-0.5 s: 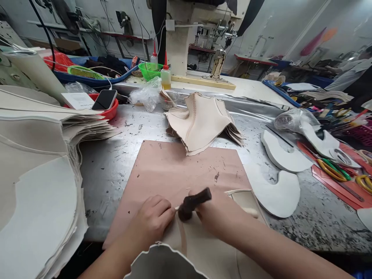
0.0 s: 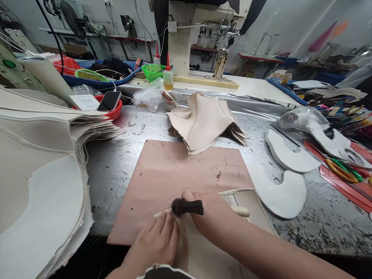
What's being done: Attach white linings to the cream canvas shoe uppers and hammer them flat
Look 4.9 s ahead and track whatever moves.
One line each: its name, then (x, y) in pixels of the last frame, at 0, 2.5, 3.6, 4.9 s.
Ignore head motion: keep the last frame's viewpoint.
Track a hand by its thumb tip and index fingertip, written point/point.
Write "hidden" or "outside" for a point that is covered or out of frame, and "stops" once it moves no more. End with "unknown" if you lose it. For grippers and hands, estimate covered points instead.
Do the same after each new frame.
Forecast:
black-headed hammer with wooden handle: (198, 207) (349, 237) stops
cream canvas shoe upper: (206, 248) (209, 168) (234, 182) (213, 171)
white U-shaped lining: (283, 196) (287, 178) (340, 160) (219, 203)
left hand: (165, 235)/(176, 223) (242, 219)/(241, 212) (296, 159)/(272, 149) (200, 198)/(199, 199)
right hand: (195, 204)/(189, 205) (273, 210)/(280, 200) (301, 200)/(301, 185) (223, 211)/(215, 199)

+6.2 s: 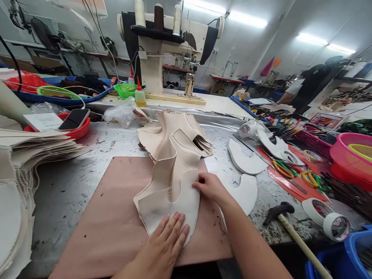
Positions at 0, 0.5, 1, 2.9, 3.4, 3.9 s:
cream canvas shoe upper: (173, 186) (168, 188) (171, 186) (156, 217) (72, 243) outside
white U-shaped lining: (171, 213) (171, 215) (173, 218) (152, 249) hidden hidden
left hand: outside/(189, 229) (184, 228)/(187, 206) (166, 219)/(159, 190) outside/(152, 257) unknown
right hand: (194, 184)/(196, 186) (186, 191)/(179, 180) (171, 245)/(167, 246) unknown

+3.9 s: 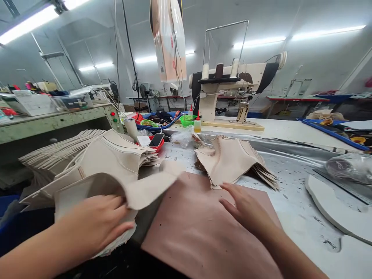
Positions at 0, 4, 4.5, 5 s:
cream canvas shoe upper: (116, 194) (184, 151) stops
cream canvas shoe upper: (230, 160) outside (242, 278) (239, 276)
right hand: (222, 199)/(220, 186) (309, 272)/(292, 255) outside outside/(308, 269)

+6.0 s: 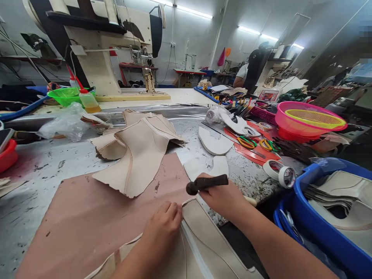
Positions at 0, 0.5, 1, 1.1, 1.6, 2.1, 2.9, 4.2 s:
black-headed hammer with wooden handle: (216, 186) (205, 187) (200, 193) (202, 196) (197, 199) (197, 196) (184, 203) (123, 241)
cream canvas shoe upper: (189, 252) (188, 256) (182, 261) (182, 261) (180, 265) (178, 269) (177, 277) outside
left hand: (175, 213)/(182, 208) (175, 212)/(180, 211) (171, 213)/(178, 219) (171, 213)/(178, 219) (165, 218)/(173, 225) (164, 217)/(171, 225) (158, 234)/(167, 236) (109, 262)/(119, 268)
right hand: (203, 189)/(199, 188) (196, 192)/(192, 191) (194, 194)/(191, 194) (197, 198)/(195, 199) (192, 199)/(187, 199) (190, 200)/(183, 198) (181, 205)/(176, 206) (142, 233)/(135, 236)

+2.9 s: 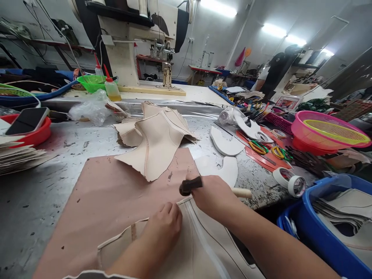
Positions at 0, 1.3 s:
black-headed hammer with wooden handle: (201, 187) (159, 204)
cream canvas shoe upper: (186, 248) (154, 260)
left hand: (171, 211)/(178, 215) (131, 225)/(137, 232)
right hand: (195, 190)/(189, 190) (160, 207)/(152, 209)

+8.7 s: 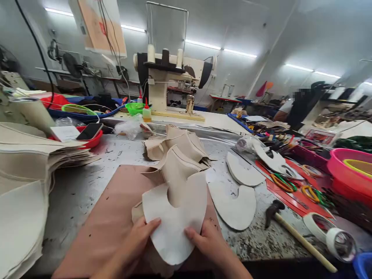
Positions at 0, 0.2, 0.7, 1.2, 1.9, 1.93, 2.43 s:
cream canvas shoe upper: (177, 186) (173, 189) (170, 193) (169, 198) (171, 197) (170, 198) (173, 191)
white U-shaped lining: (174, 221) (170, 232) (171, 234) (168, 232) (168, 232) (168, 233) (175, 222)
left hand: (164, 216)/(166, 216) (150, 229)/(152, 225) (145, 233)/(149, 237) outside/(184, 238) (169, 245)/(174, 224) (170, 247)/(171, 219) (169, 254)/(165, 199)

